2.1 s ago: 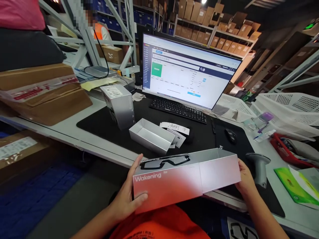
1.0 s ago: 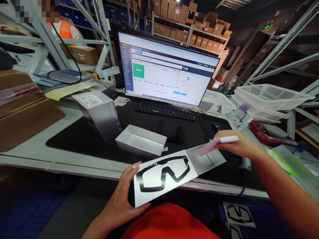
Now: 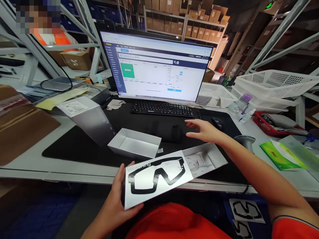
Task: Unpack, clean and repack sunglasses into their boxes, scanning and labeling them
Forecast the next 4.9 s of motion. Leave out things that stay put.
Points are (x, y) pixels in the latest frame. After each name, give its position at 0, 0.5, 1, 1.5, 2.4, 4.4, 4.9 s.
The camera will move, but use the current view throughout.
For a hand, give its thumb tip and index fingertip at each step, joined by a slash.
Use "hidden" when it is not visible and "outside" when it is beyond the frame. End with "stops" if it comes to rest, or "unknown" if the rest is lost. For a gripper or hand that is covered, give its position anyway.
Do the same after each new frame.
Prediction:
silver and red sunglasses box: (165, 177) (167, 174) (163, 175) (161, 172) (160, 172) (168, 176) (191, 166)
bunch of white paper tags: (198, 161) (195, 164) (193, 163) (193, 167) hidden hidden hidden
black zippered glasses case: (166, 131) (164, 132) (230, 153) (223, 154) (214, 159) (204, 167) (209, 160)
left hand: (140, 198)/(123, 166) (142, 208)/(127, 166) (141, 199)/(131, 163) (140, 196)/(135, 160) (140, 193)/(134, 159) (142, 207)/(139, 163) unknown
right hand: (186, 135)/(184, 125) (171, 140)/(175, 132) (244, 155)/(239, 137) (241, 162)/(232, 164) (232, 163)/(224, 164) unknown

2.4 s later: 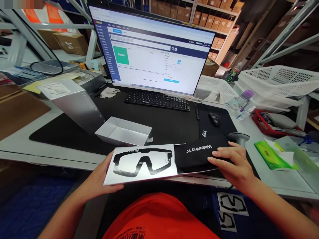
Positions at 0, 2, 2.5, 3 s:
silver and red sunglasses box: (147, 163) (154, 167) (177, 159) (156, 167)
black zippered glasses case: (202, 154) (191, 161) (197, 154) hidden
left hand: (123, 181)/(121, 148) (125, 195)/(126, 153) unknown

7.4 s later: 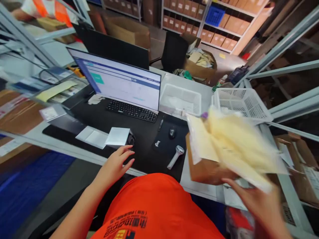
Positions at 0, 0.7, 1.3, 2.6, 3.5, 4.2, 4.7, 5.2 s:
left hand: (135, 158)/(136, 154) (134, 153)/(134, 156) (133, 165)/(134, 161) (134, 155)/(138, 156) (146, 151)/(142, 146) (137, 154)/(141, 152) (139, 153)/(139, 149) (144, 155)/(142, 149)

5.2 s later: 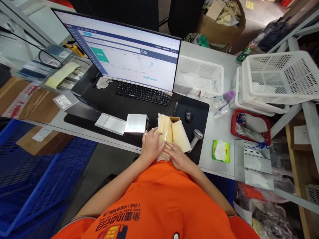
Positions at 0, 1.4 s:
left hand: (164, 141)/(162, 135) (163, 140)/(162, 141)
right hand: (172, 158)/(160, 149) (169, 161)/(160, 158)

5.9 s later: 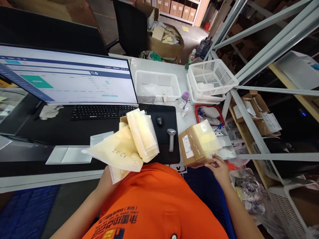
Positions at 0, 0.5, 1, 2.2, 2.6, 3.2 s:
cardboard box overflowing with bagged yellow label sheets: hidden (140, 143) hidden (152, 141) stops
small taped carton of bagged yellow labels: (198, 143) (191, 148) (194, 144) stops
right hand: (206, 163)/(209, 161) (200, 162)/(197, 161) (187, 158)/(184, 153) (197, 144)/(195, 145) (191, 151)/(189, 149) (198, 148)/(195, 145)

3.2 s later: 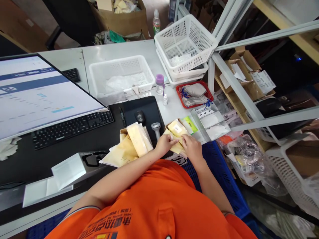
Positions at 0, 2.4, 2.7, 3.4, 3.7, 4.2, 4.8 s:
strip of printed sunglasses labels: hidden hidden hidden hidden hidden (195, 146) (203, 141)
left hand: (178, 140)/(171, 145) (167, 172)/(166, 176) (164, 172)/(163, 174) (188, 147)/(183, 142) (187, 142)/(187, 138) stops
right hand: (184, 139)/(180, 137) (181, 140)/(183, 142) (187, 139)/(186, 143) (192, 142)/(190, 141) (195, 141)/(191, 139) (198, 146)/(194, 146) (224, 141)/(225, 138)

